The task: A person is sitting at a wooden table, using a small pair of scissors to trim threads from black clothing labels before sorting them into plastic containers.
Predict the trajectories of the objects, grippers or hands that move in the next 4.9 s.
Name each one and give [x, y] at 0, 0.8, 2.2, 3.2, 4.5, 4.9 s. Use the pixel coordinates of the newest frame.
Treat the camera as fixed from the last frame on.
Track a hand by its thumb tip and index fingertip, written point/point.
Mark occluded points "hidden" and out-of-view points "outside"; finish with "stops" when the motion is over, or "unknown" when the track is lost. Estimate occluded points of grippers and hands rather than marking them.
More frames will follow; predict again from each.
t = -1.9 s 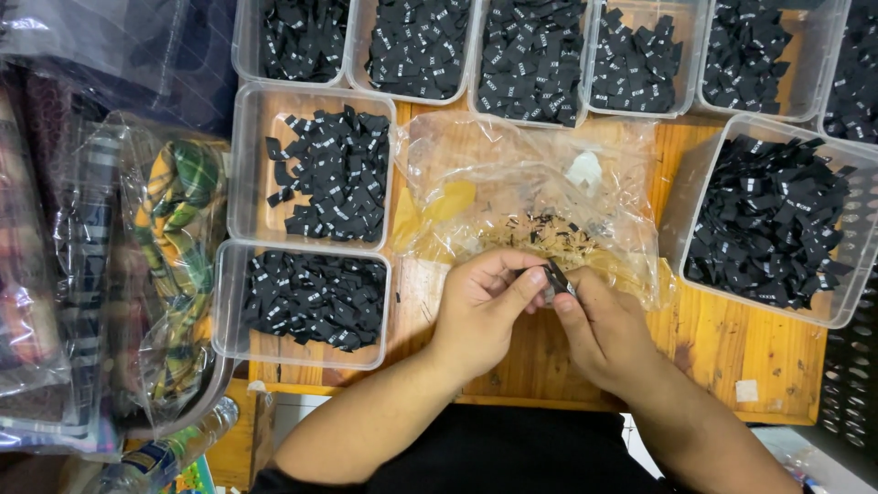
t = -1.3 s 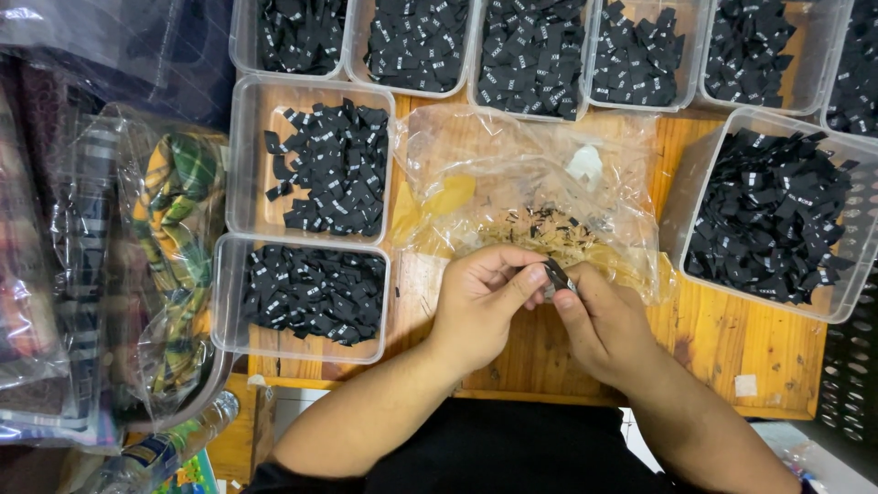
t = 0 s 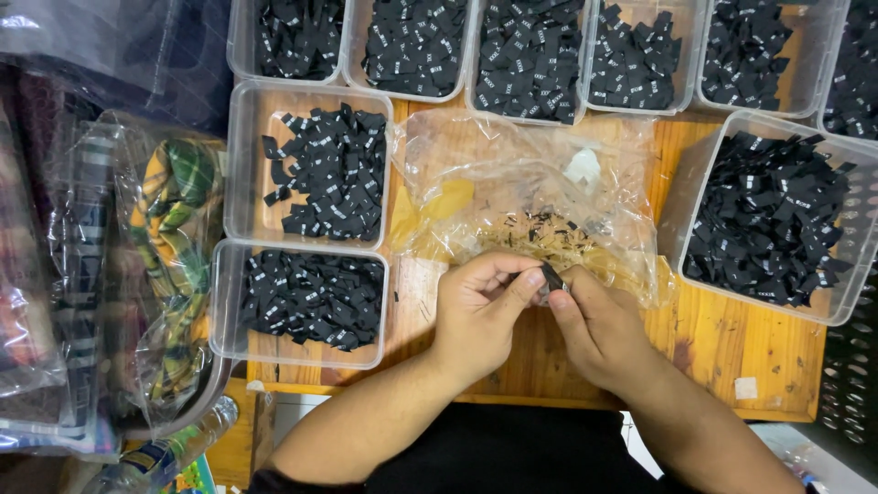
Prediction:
small black thread snips: [556, 280] [553, 275] [553, 278] [555, 278] [605, 292] [658, 300]
black clothing label: [540, 270] [539, 266] [539, 269] [536, 262] [552, 284] [593, 283]
left hand: [543, 271]/[547, 263] [542, 270]/[544, 262] [537, 268]/[542, 266] [529, 262]/[539, 258] [547, 286]/[556, 252] [545, 290]/[553, 254]
right hand: [560, 287]/[552, 301] [557, 285]/[554, 305] [560, 286]/[550, 304] [559, 289]/[552, 297] [567, 281]/[567, 279] [617, 288]/[617, 282]

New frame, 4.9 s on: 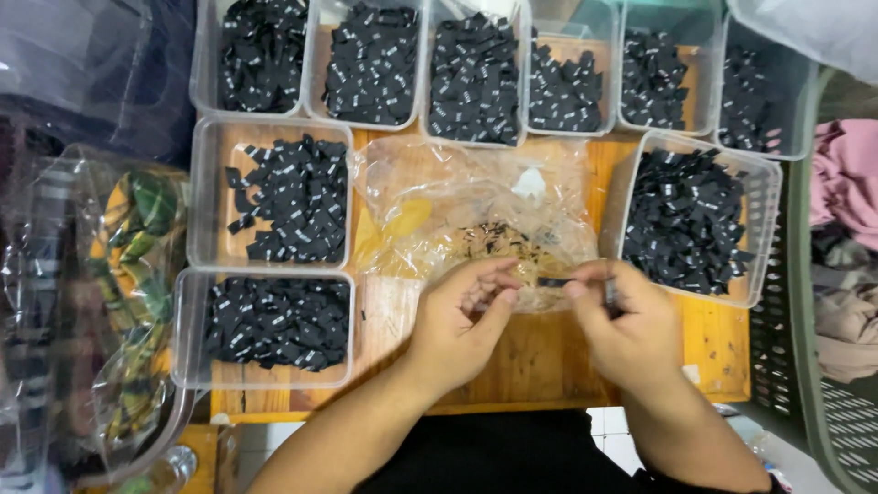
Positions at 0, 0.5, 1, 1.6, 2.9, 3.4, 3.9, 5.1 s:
small black thread snips: [610, 292] [833, 146] [824, 151] [737, 248] [676, 314] [548, 345] [571, 329] [537, 286]
black clothing label: hidden hidden hidden hidden hidden [540, 287] [531, 278] [520, 273]
left hand: [512, 290]/[516, 256] [521, 310]/[533, 278] [516, 300]/[526, 272] [531, 300]/[540, 272] [530, 293]/[539, 279] [533, 291]/[540, 271] [530, 289]/[532, 262] [518, 272]/[521, 263]
right hand: [575, 285]/[575, 279] [796, 136]/[791, 146] [798, 141]/[789, 133] [723, 249]/[731, 225] [651, 311]/[651, 271] [542, 303]/[531, 296] [536, 300]/[532, 283] [542, 297]/[527, 302]

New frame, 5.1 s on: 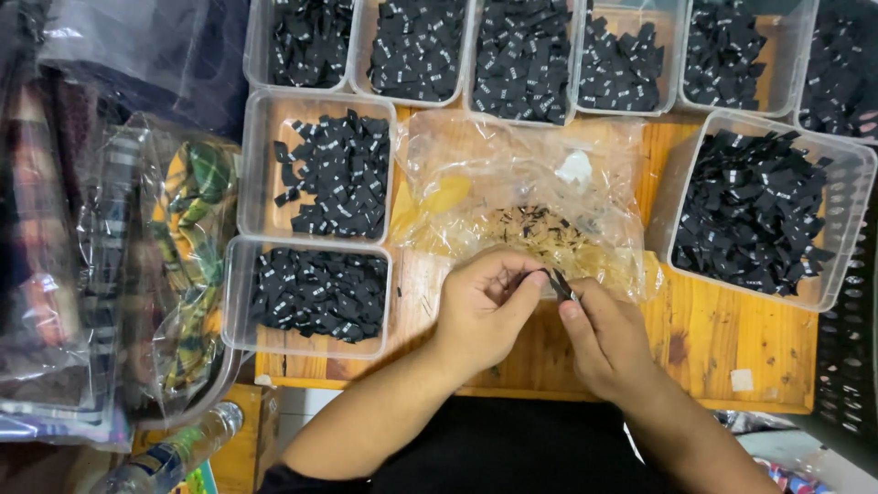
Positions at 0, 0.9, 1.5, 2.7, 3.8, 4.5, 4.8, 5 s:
right hand: [568, 299]/[553, 302] [569, 301]/[554, 309] [567, 304]/[555, 312] [567, 288]/[556, 304] [571, 294]/[556, 309] [569, 290]/[556, 305] [583, 287]/[554, 302] [573, 289]/[553, 297]

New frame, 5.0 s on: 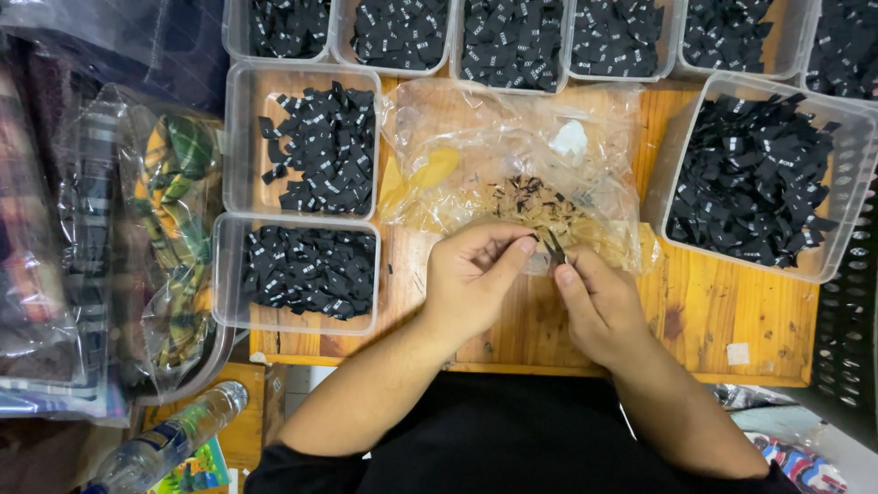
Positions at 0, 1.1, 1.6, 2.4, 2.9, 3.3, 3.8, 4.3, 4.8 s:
black clothing label: [532, 236] [532, 235] [532, 237] [536, 243] [535, 246] [538, 250] stops
left hand: [528, 239]/[533, 225] [526, 237]/[532, 232] [527, 239]/[532, 234] [530, 240]/[534, 238] [532, 241]/[538, 241] [536, 246]/[542, 249] stops

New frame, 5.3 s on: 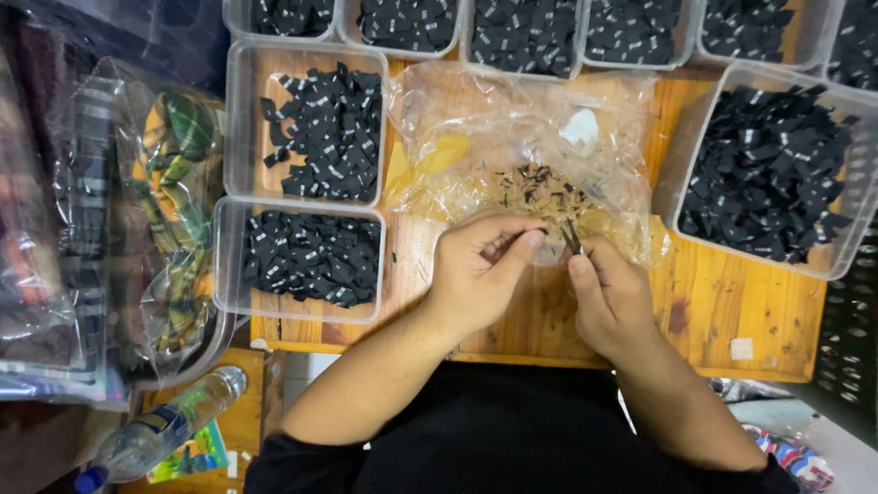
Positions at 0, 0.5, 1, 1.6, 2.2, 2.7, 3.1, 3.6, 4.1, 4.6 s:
small black thread snips: [572, 240] [589, 250] [591, 261] [600, 269] [608, 271] [601, 285] [623, 272] [587, 257] [611, 255] [613, 255]
black clothing label: [540, 232] [547, 231] [550, 233] [553, 240] [558, 249] [562, 244] [550, 237] [546, 234] [561, 250] [563, 253]
left hand: [538, 229]/[544, 222] [550, 232]/[556, 218] [549, 230]/[555, 213] [550, 238]/[558, 228] [554, 247]/[544, 239] [558, 256]/[559, 241] [541, 243]/[545, 227] [537, 237]/[546, 221] [554, 247]/[561, 237] [558, 254]/[566, 245]
right hand: [580, 253]/[558, 265] [602, 266]/[562, 238] [576, 268]/[572, 220] [569, 267]/[575, 233] [570, 259]/[575, 253] [561, 259]/[569, 255] [583, 259]/[583, 247] [606, 256]/[559, 267] [572, 260]/[570, 250] [573, 257]/[574, 249]

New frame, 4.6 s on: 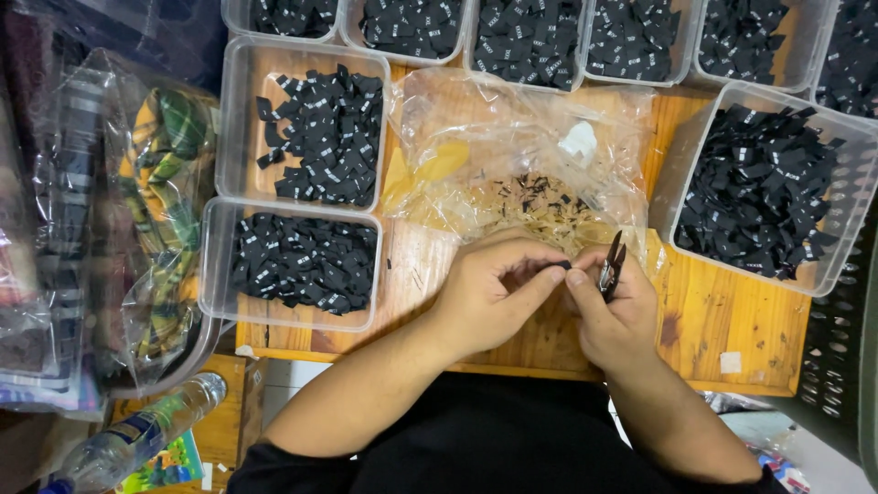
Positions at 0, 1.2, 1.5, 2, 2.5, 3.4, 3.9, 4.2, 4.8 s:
small black thread snips: [610, 268] [561, 268] [561, 267] [561, 267] [559, 264] [558, 264] [556, 262] [555, 258] [601, 264]
black clothing label: [562, 265] [550, 256] [550, 257] [549, 256] [548, 255] [547, 253] [547, 251] [545, 248] [538, 238]
left hand: [560, 266]/[568, 257] [547, 254]/[549, 254] [547, 254]/[549, 254] [548, 254]/[550, 257] [547, 253]/[549, 258] [543, 251]/[549, 259] [543, 247]/[547, 255] [541, 244]/[550, 246] [509, 229]/[543, 227]
right hand: [571, 269]/[572, 261] [567, 279]/[547, 294] [571, 278]/[550, 295] [568, 277]/[548, 295] [570, 276]/[550, 294] [570, 278]/[551, 293] [567, 274]/[550, 292] [563, 270]/[548, 293] [576, 273]/[574, 253]

